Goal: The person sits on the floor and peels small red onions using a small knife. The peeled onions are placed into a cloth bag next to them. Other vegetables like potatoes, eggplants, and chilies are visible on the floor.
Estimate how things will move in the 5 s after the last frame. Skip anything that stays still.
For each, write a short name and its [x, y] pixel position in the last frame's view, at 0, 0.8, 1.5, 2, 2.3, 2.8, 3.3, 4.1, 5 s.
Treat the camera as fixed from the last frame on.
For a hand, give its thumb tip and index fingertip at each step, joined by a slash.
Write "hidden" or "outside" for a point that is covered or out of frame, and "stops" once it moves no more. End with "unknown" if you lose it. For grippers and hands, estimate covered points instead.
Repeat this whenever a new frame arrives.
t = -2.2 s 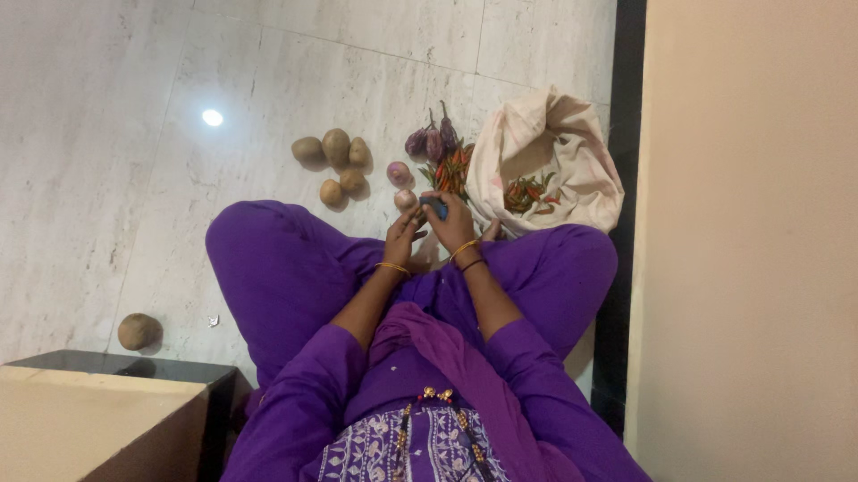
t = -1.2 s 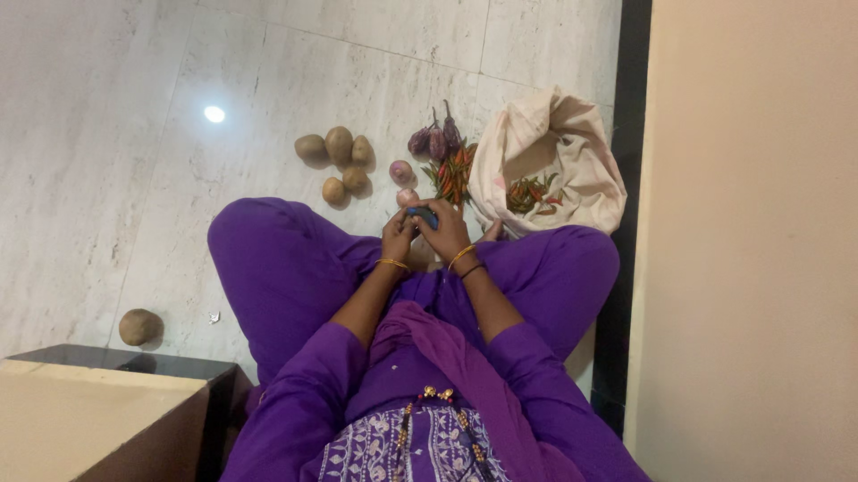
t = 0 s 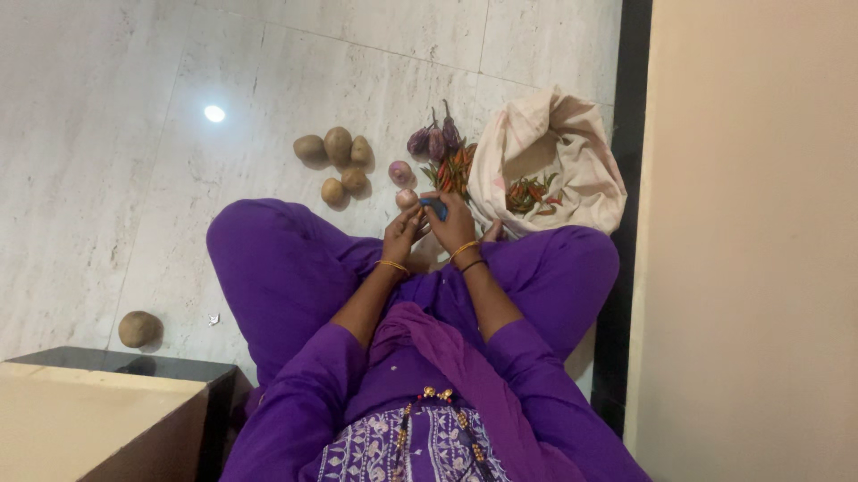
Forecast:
small blue-handled knife: [433, 206] [438, 204] [429, 210] [433, 211] [432, 212] [427, 217] [477, 198] hidden hidden
left hand: [415, 218]/[419, 205] [420, 219]/[423, 206] [415, 214]/[419, 201] [416, 214]/[415, 214] [408, 208]/[411, 221] [401, 207]/[404, 224] [415, 213]/[417, 207] [420, 220]/[427, 220] [425, 225]/[430, 224]
right hand: [427, 210]/[427, 197] [432, 205]/[432, 194] [423, 213]/[428, 201] [419, 214]/[419, 204] [422, 216]/[421, 205] [414, 220]/[422, 211] [460, 189]/[471, 194] [550, 218]/[561, 211] [533, 196]/[539, 180]

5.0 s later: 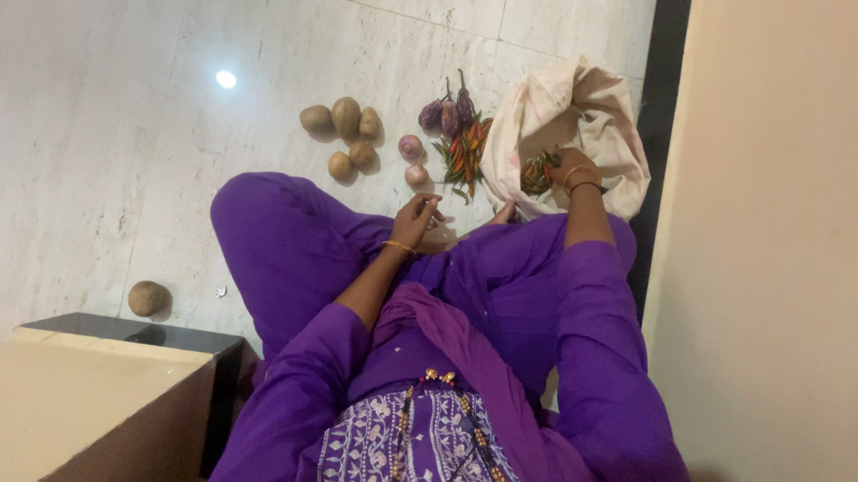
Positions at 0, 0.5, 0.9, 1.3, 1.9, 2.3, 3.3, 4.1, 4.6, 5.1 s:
small blue-handled knife: hidden [520, 171] [436, 204] [434, 199] [433, 190] [434, 202] [446, 184] [440, 191] [441, 186] [442, 185]
small green chili: [551, 162] hidden hidden hidden [421, 196] [425, 195] stops
left hand: [434, 202]/[439, 201] [437, 196]/[443, 193] [420, 189]/[425, 180] [425, 193]/[431, 180] [422, 192]/[425, 177] [425, 196]/[427, 179] [434, 199]/[436, 185] [429, 190]/[437, 181] stops
right hand: [548, 172]/[555, 156] [501, 168]/[506, 145] [421, 210]/[422, 184] [428, 201]/[424, 184] [428, 193]/[429, 183] [428, 200]/[430, 189] [440, 185]/[445, 175] [434, 194]/[439, 184] stops

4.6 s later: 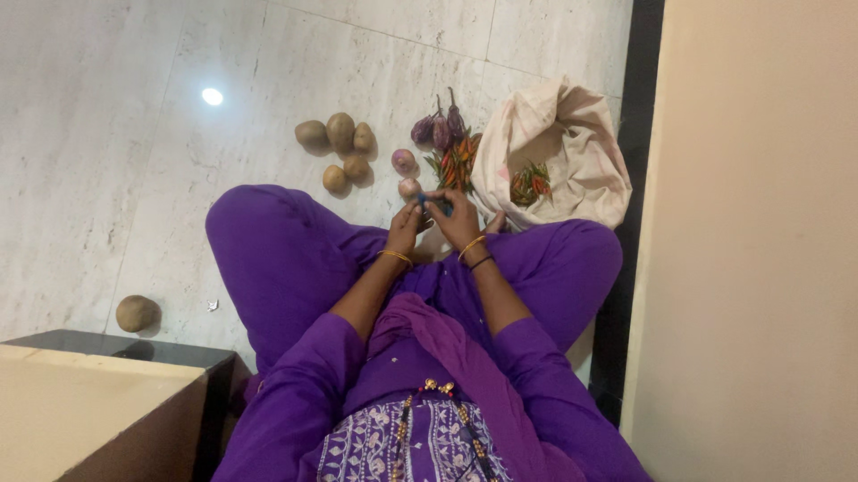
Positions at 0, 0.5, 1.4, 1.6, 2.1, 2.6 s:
small blue-handled knife: [433, 201] [434, 200] [436, 198] [436, 199] [425, 210] [423, 224]
left hand: [420, 205]/[427, 195] [419, 205]/[426, 195] [428, 212]/[429, 197] [423, 211]/[427, 200] [409, 206]/[417, 193] [403, 205]/[406, 189]
right hand: [427, 204]/[432, 193] [427, 205]/[430, 194] [432, 199]/[434, 189] [429, 200]/[433, 189] [420, 214]/[421, 202] [420, 225]/[422, 215]

